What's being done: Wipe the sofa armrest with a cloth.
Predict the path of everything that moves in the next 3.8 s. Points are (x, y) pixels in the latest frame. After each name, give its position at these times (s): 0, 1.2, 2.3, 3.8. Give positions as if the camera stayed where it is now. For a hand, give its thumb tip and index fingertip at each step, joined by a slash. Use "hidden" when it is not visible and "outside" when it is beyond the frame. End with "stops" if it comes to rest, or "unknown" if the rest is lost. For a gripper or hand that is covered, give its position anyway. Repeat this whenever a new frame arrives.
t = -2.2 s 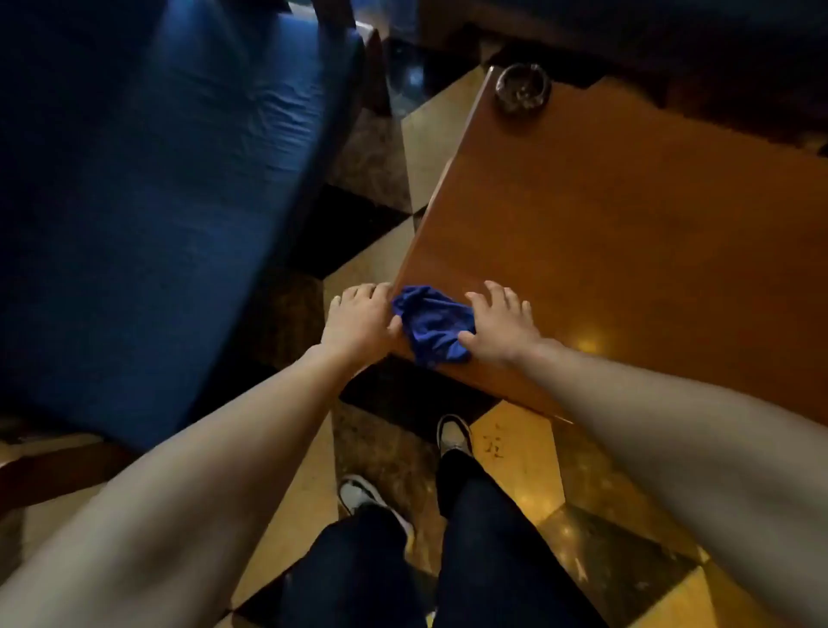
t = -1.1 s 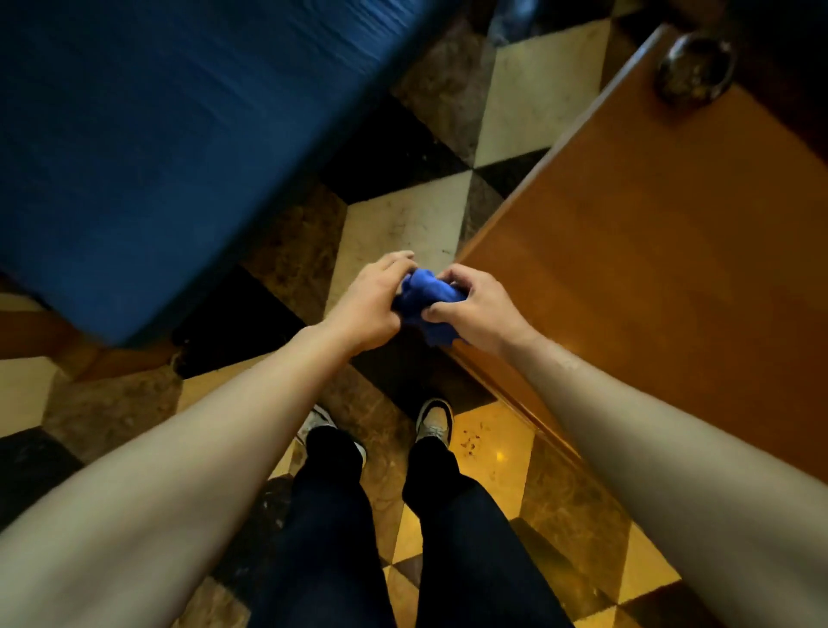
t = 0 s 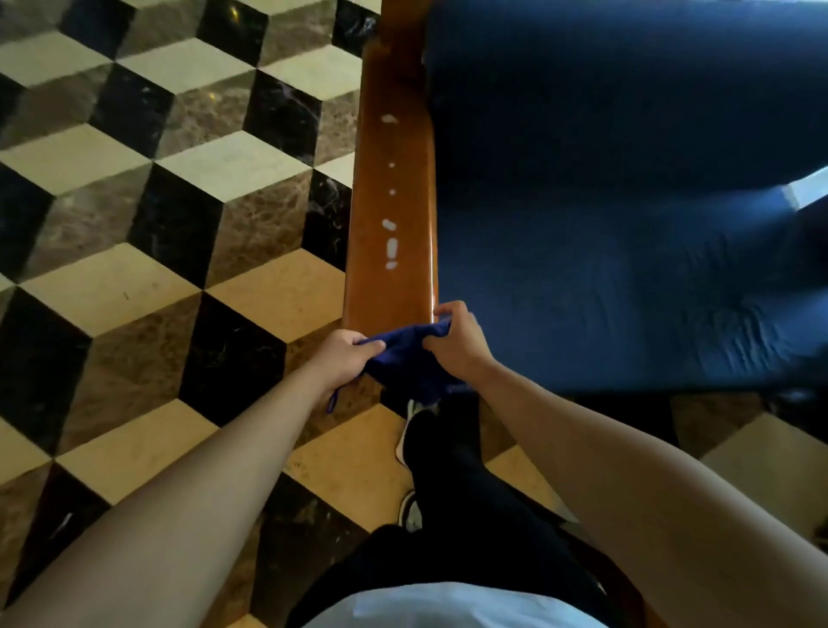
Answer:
blue cleaning cloth: (409, 361) (414, 300) (388, 220) (391, 152)
left hand: (382, 342)/(379, 353) (351, 233)/(359, 259) (335, 189)/(357, 223) (363, 117)/(380, 133)
right hand: (430, 338)/(437, 314) (430, 268)/(438, 273) (347, 235)/(367, 198) (355, 162)/(377, 123)

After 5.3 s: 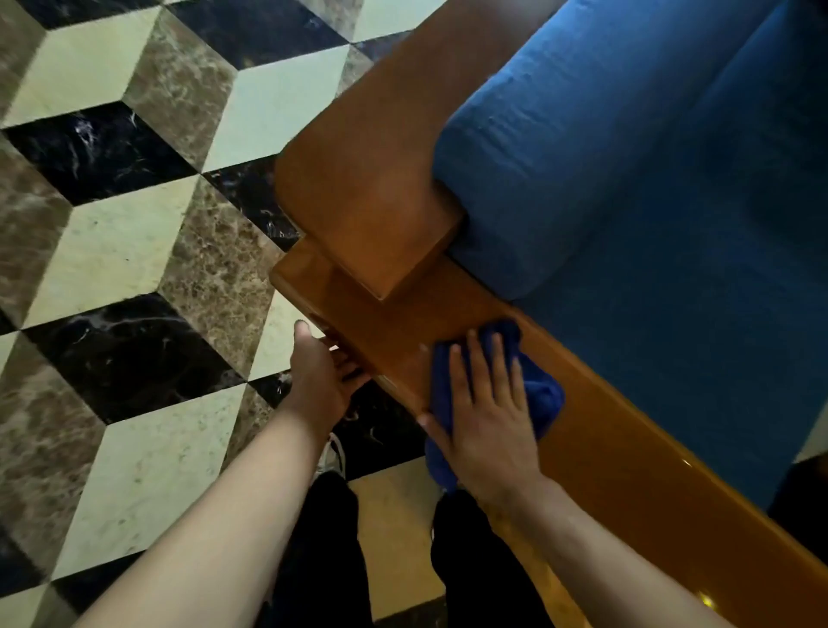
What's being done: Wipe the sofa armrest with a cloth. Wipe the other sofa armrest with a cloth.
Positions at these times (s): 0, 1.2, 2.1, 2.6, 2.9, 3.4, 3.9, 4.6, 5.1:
blue cleaning cloth: (494, 395) (334, 301) (783, 585) (570, 419) (374, 376) (31, 196) outside outside outside
left hand: (303, 318)/(345, 329) (290, 322)/(340, 335) (618, 572)/(610, 544) (404, 404)/(439, 390) (316, 348)/(357, 359) (26, 136)/(69, 151) outside outside outside
right hand: (417, 403)/(454, 339) (330, 339)/(325, 286) (809, 582)/outside (510, 394)/(567, 352) (325, 390)/(336, 346) (28, 138)/(63, 127) outside outside outside

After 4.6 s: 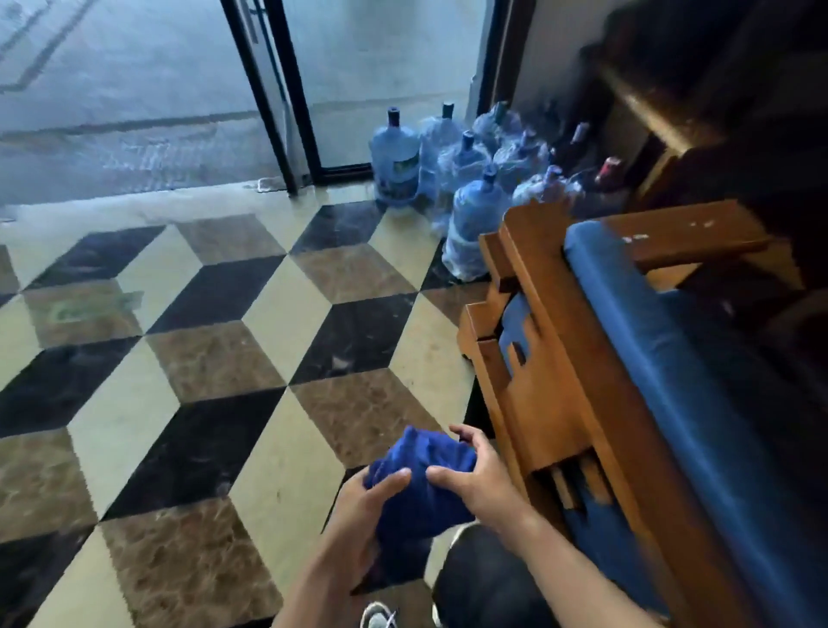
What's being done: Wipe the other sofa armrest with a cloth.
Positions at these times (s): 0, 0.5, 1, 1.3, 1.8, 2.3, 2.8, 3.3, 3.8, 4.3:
blue cleaning cloth: (418, 489) (463, 230) (509, 220) (528, 235) (555, 241) (626, 234) (652, 260) (635, 249) (619, 240) (692, 224)
left hand: (416, 465)/(414, 459) (469, 210)/(475, 221) (503, 221)/(504, 221) (513, 235)/(521, 230) (551, 231)/(545, 235) (604, 213)/(597, 228) (641, 225)/(621, 244) (654, 211)/(643, 231) (657, 221)/(643, 242) (692, 204)/(688, 227)
right hand: (426, 462)/(447, 420) (469, 216)/(467, 235) (509, 213)/(522, 229) (517, 232)/(538, 240) (547, 233)/(576, 248) (614, 220)/(648, 235) (671, 248)/(668, 284) (619, 235)/(667, 262) (606, 231)/(634, 224) (678, 215)/(694, 215)

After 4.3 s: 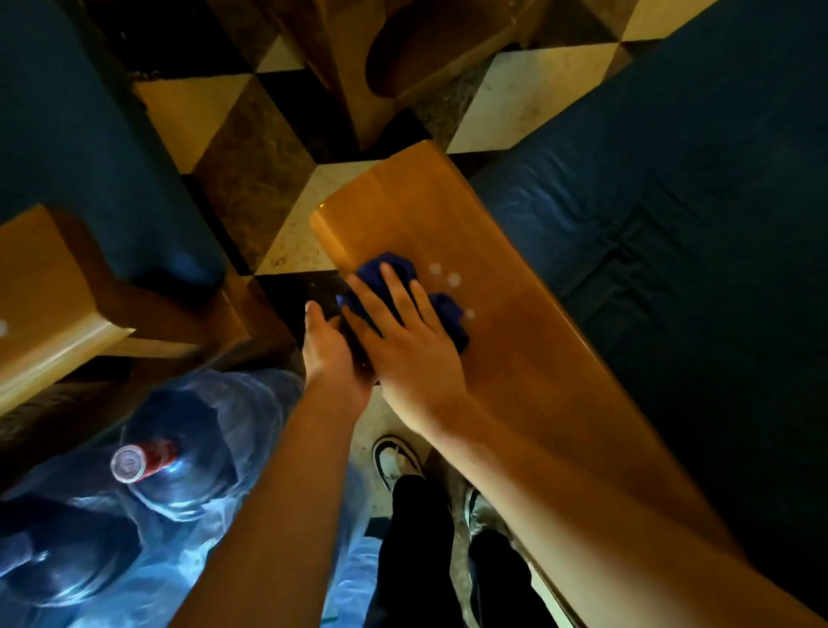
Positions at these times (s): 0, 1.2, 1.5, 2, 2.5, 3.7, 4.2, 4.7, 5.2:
blue cleaning cloth: (399, 308) (390, 195) (391, 149) (376, 252) outside (286, 481) outside outside outside
left hand: (314, 305)/(364, 299) (298, 238)/(340, 254) (293, 240)/(343, 262) (301, 293)/(361, 304) (517, 575)/(556, 585) (253, 432)/(287, 439) outside outside outside
right hand: (380, 342)/(361, 304) (335, 203)/(408, 151) (391, 141)/(414, 171) (349, 321)/(329, 263) outside/(619, 623) (261, 523)/(216, 526) outside outside outside

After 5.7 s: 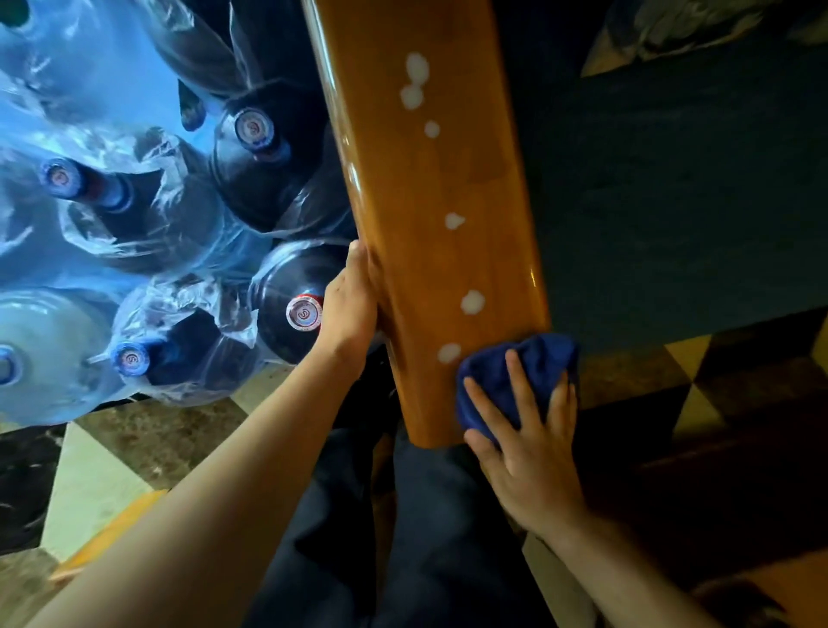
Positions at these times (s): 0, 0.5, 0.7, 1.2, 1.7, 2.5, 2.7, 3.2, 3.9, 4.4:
blue cleaning cloth: (515, 382) (458, 388) (448, 384) (411, 98) (447, 73) outside outside outside outside (312, 34)
left hand: (351, 242)/(394, 272) (334, 247)/(383, 290) (322, 222)/(376, 267) (299, 163)/(354, 202) (309, 94)/(350, 127) (291, 72)/(346, 108) outside outside outside/(320, 22) (305, 170)/(367, 180)
right hand: (465, 416)/(466, 368) (413, 433)/(402, 389) (424, 437)/(391, 402) (353, 151)/(372, 75) (396, 110)/(416, 42) outside outside outside outside (314, 54)/(317, 38)

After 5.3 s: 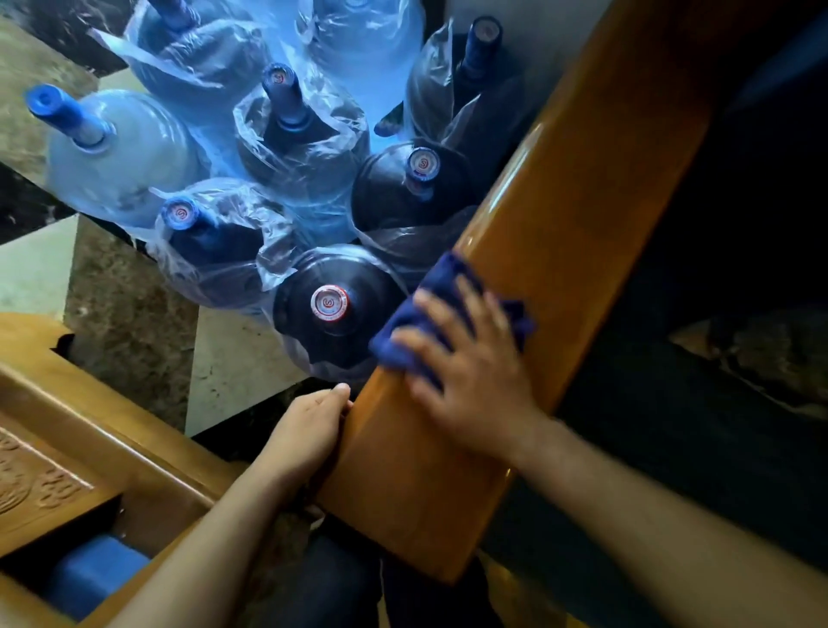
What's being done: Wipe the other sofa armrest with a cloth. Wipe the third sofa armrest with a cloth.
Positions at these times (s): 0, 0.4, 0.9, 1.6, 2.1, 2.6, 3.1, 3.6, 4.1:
blue cleaning cloth: (446, 324) (438, 299) (538, 340) outside outside outside outside outside outside
left hand: (340, 380)/(359, 417) (291, 403)/(325, 434) (297, 437)/(328, 455) outside outside outside outside outside outside
right hand: (411, 368)/(404, 325) (383, 334)/(398, 313) (482, 376)/(507, 336) outside outside outside outside outside outside

